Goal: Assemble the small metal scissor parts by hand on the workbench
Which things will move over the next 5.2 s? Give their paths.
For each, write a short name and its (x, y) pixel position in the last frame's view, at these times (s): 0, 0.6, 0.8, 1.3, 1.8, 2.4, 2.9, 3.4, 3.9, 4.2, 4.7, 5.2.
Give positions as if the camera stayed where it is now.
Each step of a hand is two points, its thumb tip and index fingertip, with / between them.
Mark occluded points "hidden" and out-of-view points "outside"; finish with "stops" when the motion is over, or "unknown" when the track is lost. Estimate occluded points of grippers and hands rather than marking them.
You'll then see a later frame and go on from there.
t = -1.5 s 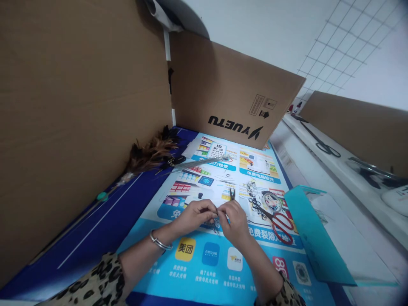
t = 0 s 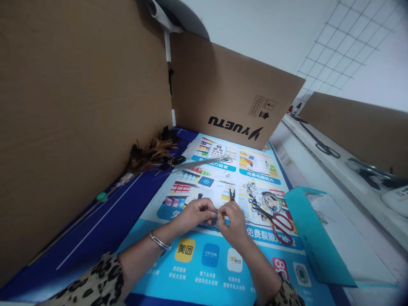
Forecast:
bunch of small metal parts on a black cord: (212, 220) (211, 219) (211, 219) (209, 220) (211, 220) (210, 221) (211, 222) (210, 224) (211, 205) (212, 201) (213, 205) (212, 215)
left hand: (216, 214)/(214, 214) (215, 213)/(213, 211) (214, 213)/(212, 211) (214, 211)/(210, 210) (209, 210)/(212, 212) (211, 206)/(214, 207) (211, 208)/(215, 210) (213, 209)/(217, 210) (205, 198)/(204, 202) (200, 194)/(200, 197) (204, 196)/(204, 200) (211, 202)/(212, 208)
right hand: (222, 213)/(220, 217) (220, 216)/(218, 219) (219, 216)/(217, 219) (218, 215)/(216, 211) (217, 215)/(215, 218) (215, 215)/(213, 217) (219, 210)/(218, 210) (220, 210)/(219, 214) (232, 201)/(231, 205) (243, 195)/(240, 196) (239, 196)/(236, 200) (227, 202)/(224, 207)

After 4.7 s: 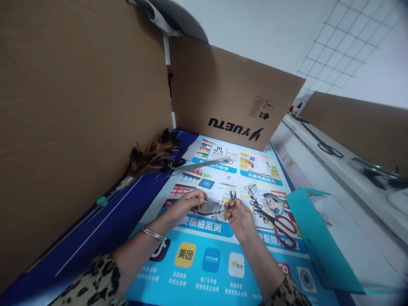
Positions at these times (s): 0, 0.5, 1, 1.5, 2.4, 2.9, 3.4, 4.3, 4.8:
bunch of small metal parts on a black cord: (214, 208) (212, 218) (212, 218) (212, 219) (213, 221) (212, 225) (212, 226) (206, 223) (207, 226)
left hand: (204, 199)/(204, 203) (211, 206)/(212, 212) (213, 208)/(212, 211) (213, 211)/(213, 211) (213, 211)/(213, 213) (214, 215)/(214, 217) (215, 215)/(213, 214) (213, 211)/(209, 209) (209, 211)/(210, 211)
right hand: (239, 199)/(236, 203) (227, 205)/(225, 210) (224, 209)/(221, 213) (224, 210)/(223, 214) (224, 212)/(220, 209) (221, 215)/(216, 215) (221, 218)/(218, 219) (217, 219)/(215, 212) (219, 216)/(215, 214)

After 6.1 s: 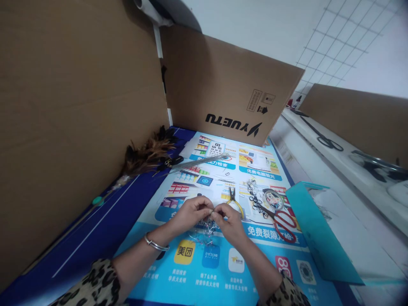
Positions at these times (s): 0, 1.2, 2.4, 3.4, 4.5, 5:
bunch of small metal parts on a black cord: (207, 227) (202, 201) (207, 207) (208, 217) stops
left hand: (211, 211)/(211, 211) (194, 186)/(194, 188) (204, 194)/(203, 201) (211, 206)/(211, 207) stops
right hand: (215, 213)/(214, 216) (218, 214)/(216, 220) (212, 219)/(211, 206) (209, 224)/(210, 215) stops

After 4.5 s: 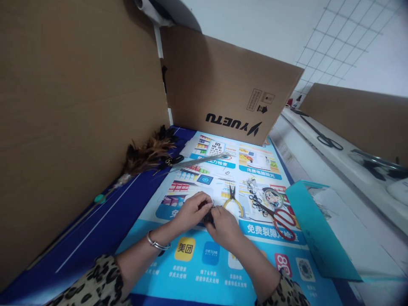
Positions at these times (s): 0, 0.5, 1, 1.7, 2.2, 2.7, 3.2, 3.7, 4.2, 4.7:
bunch of small metal parts on a black cord: (208, 216) (208, 216) (207, 216) (207, 216) (208, 206) stops
left hand: (210, 204)/(212, 207) (210, 204)/(211, 207) (210, 204)/(212, 207) (210, 204)/(212, 207) (205, 195)/(207, 197) (203, 194)/(205, 196) (206, 195)/(205, 198) (207, 198)/(206, 200) (209, 199)/(208, 201) (206, 197)/(206, 198)
right hand: (208, 221)/(209, 213) (208, 222)/(210, 214) (208, 222)/(209, 213) (208, 222)/(209, 213) (220, 207)/(223, 197) (224, 210)/(221, 204) (217, 208)/(215, 202) (217, 211)/(212, 208) (210, 216)/(210, 209) (215, 213)/(215, 210)

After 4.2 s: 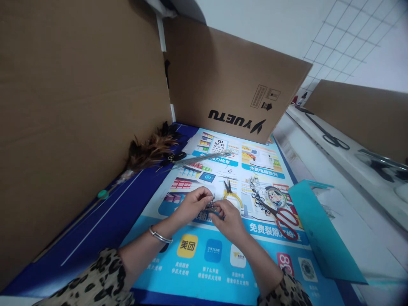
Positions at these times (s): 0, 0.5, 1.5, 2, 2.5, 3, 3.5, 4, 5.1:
left hand: (212, 197)/(211, 199) (209, 195)/(209, 196) (209, 201)/(212, 201) (207, 197)/(210, 198) (208, 196)/(209, 196) (209, 202)/(213, 199) (210, 200)/(212, 199) (211, 202)/(213, 201) (208, 205)/(218, 204)
right hand: (213, 214)/(213, 207) (218, 212)/(218, 208) (223, 203)/(223, 202) (225, 206)/(224, 204) (227, 209)/(225, 201) (227, 211)/(226, 204) (227, 203)/(227, 200) (218, 210)/(222, 205) (220, 210)/(219, 205)

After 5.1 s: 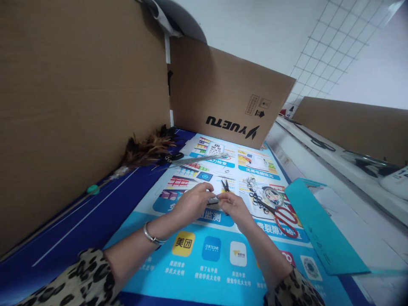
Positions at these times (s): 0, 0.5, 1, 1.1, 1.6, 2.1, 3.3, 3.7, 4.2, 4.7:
left hand: (207, 198)/(218, 198) (208, 197)/(218, 198) (208, 196)/(219, 196) (208, 196)/(219, 196) (208, 197)/(219, 197) (210, 196)/(219, 196) (209, 194)/(218, 196) (210, 198)/(219, 199) (217, 201)/(219, 204) (214, 199)/(219, 202)
right hand: (219, 202)/(218, 198) (219, 205)/(221, 198) (222, 201)/(224, 194) (222, 201)/(224, 194) (223, 201)/(224, 194) (224, 200)/(225, 191) (224, 200)/(223, 198) (227, 197)/(227, 195) stops

